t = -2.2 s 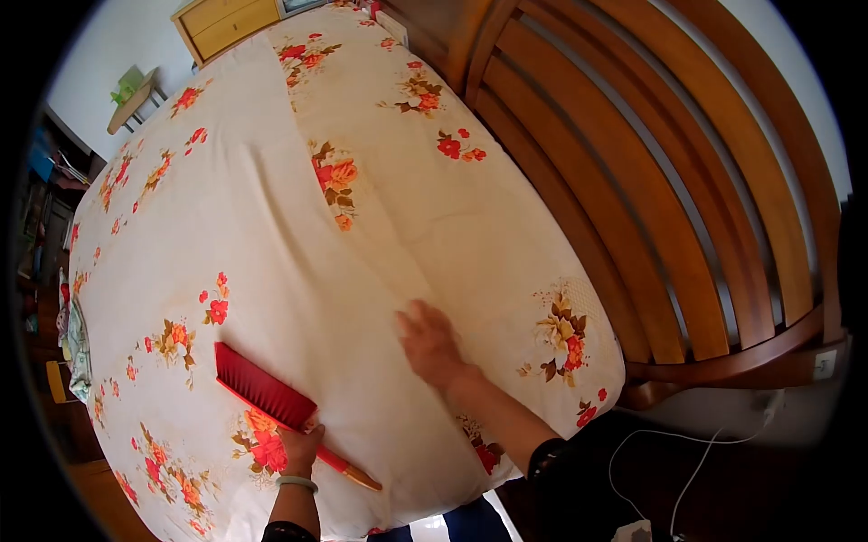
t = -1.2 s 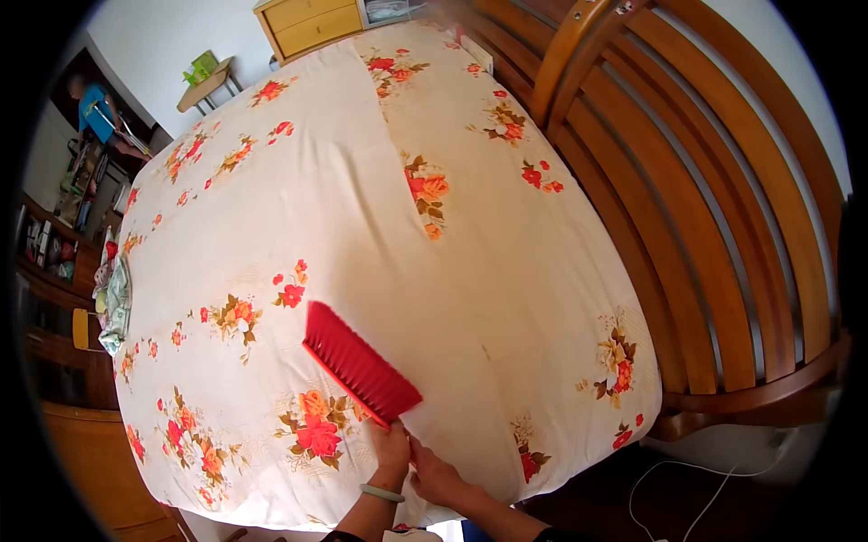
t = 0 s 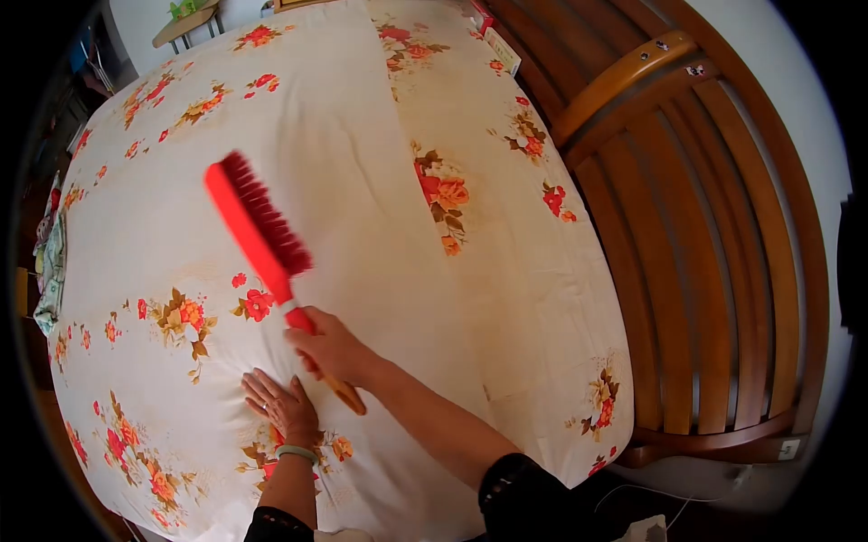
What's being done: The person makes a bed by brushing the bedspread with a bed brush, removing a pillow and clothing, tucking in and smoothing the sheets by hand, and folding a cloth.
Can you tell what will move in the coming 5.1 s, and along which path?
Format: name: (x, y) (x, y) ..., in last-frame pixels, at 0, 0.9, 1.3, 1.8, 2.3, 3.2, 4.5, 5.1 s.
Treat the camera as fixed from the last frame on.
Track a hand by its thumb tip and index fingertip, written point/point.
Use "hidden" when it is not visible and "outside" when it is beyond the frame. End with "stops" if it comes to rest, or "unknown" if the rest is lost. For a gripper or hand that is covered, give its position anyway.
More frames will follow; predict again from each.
red bed brush: (269, 247) (601, 449) (480, 246) (571, 531) (423, 439) (535, 450) (588, 517) (562, 522)
right hand: (288, 333)/(295, 336) (539, 499)/(544, 497) (465, 301)/(464, 306) outside (417, 514)/(413, 502) (496, 506)/(495, 497) (558, 535)/(552, 536) (536, 538)/(527, 539)

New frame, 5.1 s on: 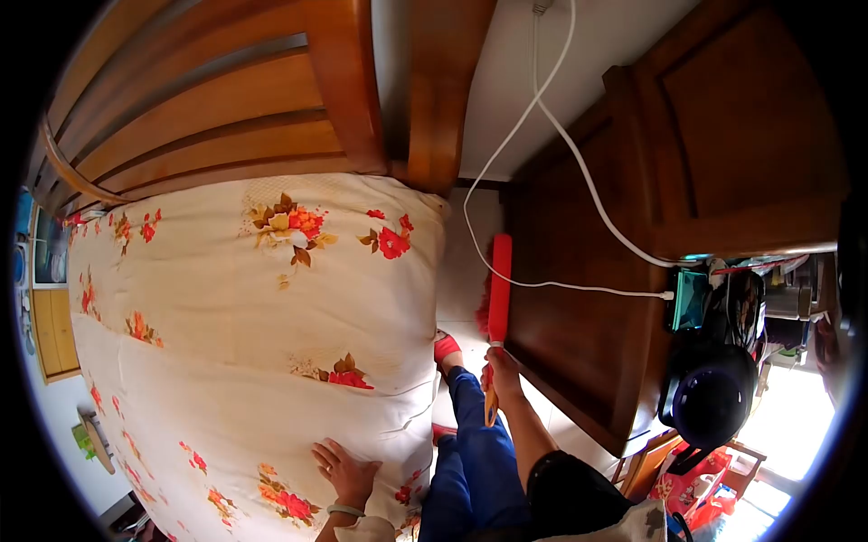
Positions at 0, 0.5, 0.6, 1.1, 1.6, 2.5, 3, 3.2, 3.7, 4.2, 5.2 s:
red bed brush: (498, 301) (469, 374) (462, 379) (247, 455) (211, 266) (189, 474) (140, 242) (208, 226) (341, 320) (251, 348) (470, 353)
right hand: (489, 350)/(486, 359) (472, 381)/(464, 391) (467, 401)/(456, 415) (314, 499)/(317, 486) (251, 305)/(260, 308) (211, 467)/(211, 461) (164, 252)/(168, 250) (246, 261)/(248, 253) (376, 403)/(379, 391) (305, 403)/(309, 396) (496, 417)/(499, 417)

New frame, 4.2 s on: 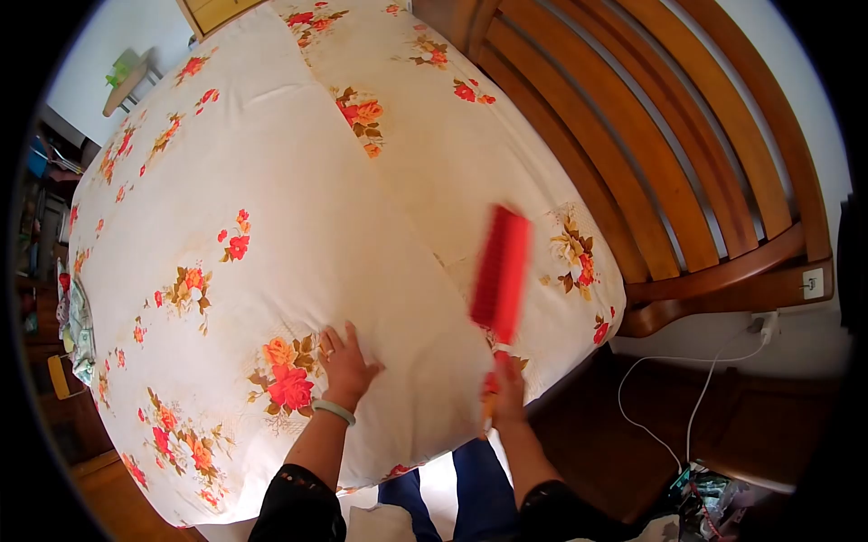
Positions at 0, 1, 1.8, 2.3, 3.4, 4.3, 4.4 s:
red bed brush: (500, 287) (582, 426) (309, 477) (556, 453) (544, 396) (559, 436) (567, 424)
floral bed sheet: (332, 244) (332, 244) (332, 244) (337, 282) (316, 268) (301, 248) (322, 256)
left hand: (380, 371)/(344, 325) (402, 494)/(404, 475) (363, 509)/(359, 492) (371, 502)/(360, 489) (369, 494)/(358, 487) (349, 481)/(344, 472) (342, 476)/(340, 470)
right hand: (499, 363)/(495, 359) (553, 471)/(550, 473) (360, 527)/(364, 517) (520, 493)/(521, 498) (507, 416)/(509, 420) (511, 461)/(517, 460) (510, 457)/(518, 457)

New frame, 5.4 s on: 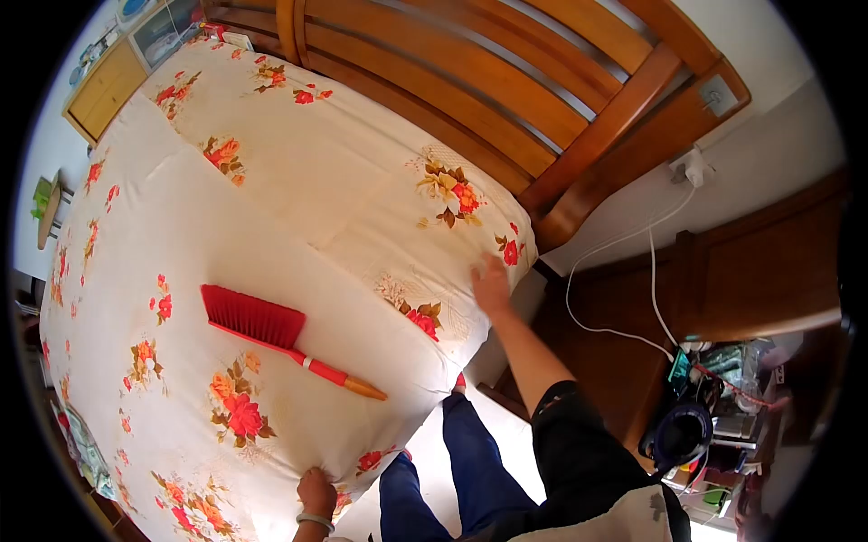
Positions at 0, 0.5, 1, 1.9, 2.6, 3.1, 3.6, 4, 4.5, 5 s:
floral bed sheet: (258, 271) (263, 256) (260, 253) (257, 267) (240, 269) (244, 261) (216, 279) (207, 373) (214, 379) (223, 315)
left hand: (324, 484)/(321, 479) (328, 478)/(321, 476) (328, 476)/(322, 474) (339, 482)/(334, 481) (338, 483)/(335, 482) (343, 485)/(338, 484) (347, 493)/(331, 484) (285, 510)/(302, 526) (290, 510)/(298, 533) (317, 460)/(264, 442)
right hand: (472, 268)/(483, 255) (496, 216)/(510, 214) (492, 210)/(497, 210) (502, 215)/(503, 216) (492, 202)/(507, 205) (500, 203)/(506, 210) (510, 206)/(521, 201) (496, 234)/(501, 239) (488, 230)/(504, 236) (338, 389)/(338, 361)

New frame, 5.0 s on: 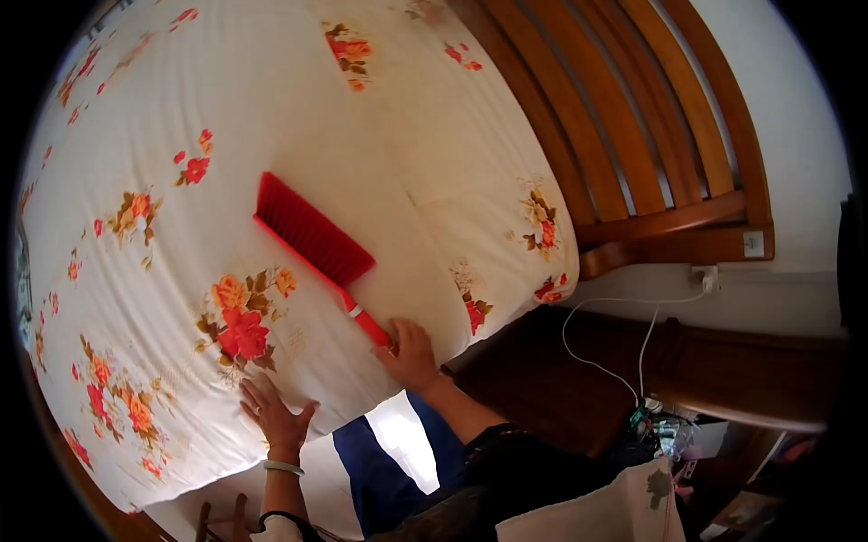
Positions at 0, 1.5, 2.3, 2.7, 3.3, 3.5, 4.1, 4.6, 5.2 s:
red bed brush: (324, 251) (442, 215) (442, 215) (442, 215) (442, 215) (442, 215) (442, 215) (442, 215) (448, 205)
floral bed sheet: (278, 217) (442, 153) (427, 146) (396, 123) (361, 137) (362, 138) (355, 140) (225, 194) (225, 194)
right hand: (379, 348)/(392, 322) (556, 243)/(567, 236) (562, 246)/(558, 247) (566, 240)/(574, 236) (522, 162)/(535, 149) (517, 163)/(531, 149) (516, 148)/(524, 153) (521, 202)/(536, 182) (457, 288)/(472, 275)

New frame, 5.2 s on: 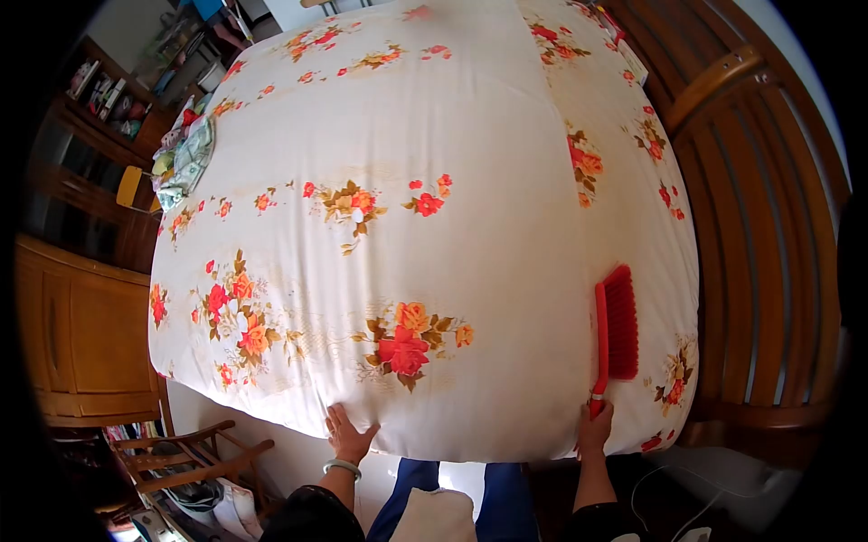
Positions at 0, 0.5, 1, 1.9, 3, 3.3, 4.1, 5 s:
red bed brush: (613, 336) (517, 241) (252, 415) (162, 389) (154, 327) (145, 309) (149, 298) (129, 205)
left hand: (377, 428)/(337, 404) (342, 517)/(333, 505) outside/(339, 541) (146, 450)/(144, 442) (143, 447)/(148, 449) (116, 403)/(121, 404) (112, 364)/(116, 367) (119, 217)/(123, 219)
right hand: (585, 407)/(602, 401) (489, 298)/(501, 303) (281, 451)/(283, 444) (165, 406)/(167, 400) (140, 355)/(146, 351) (130, 345)/(136, 343) (140, 322)/(140, 323) (113, 228)/(119, 223)

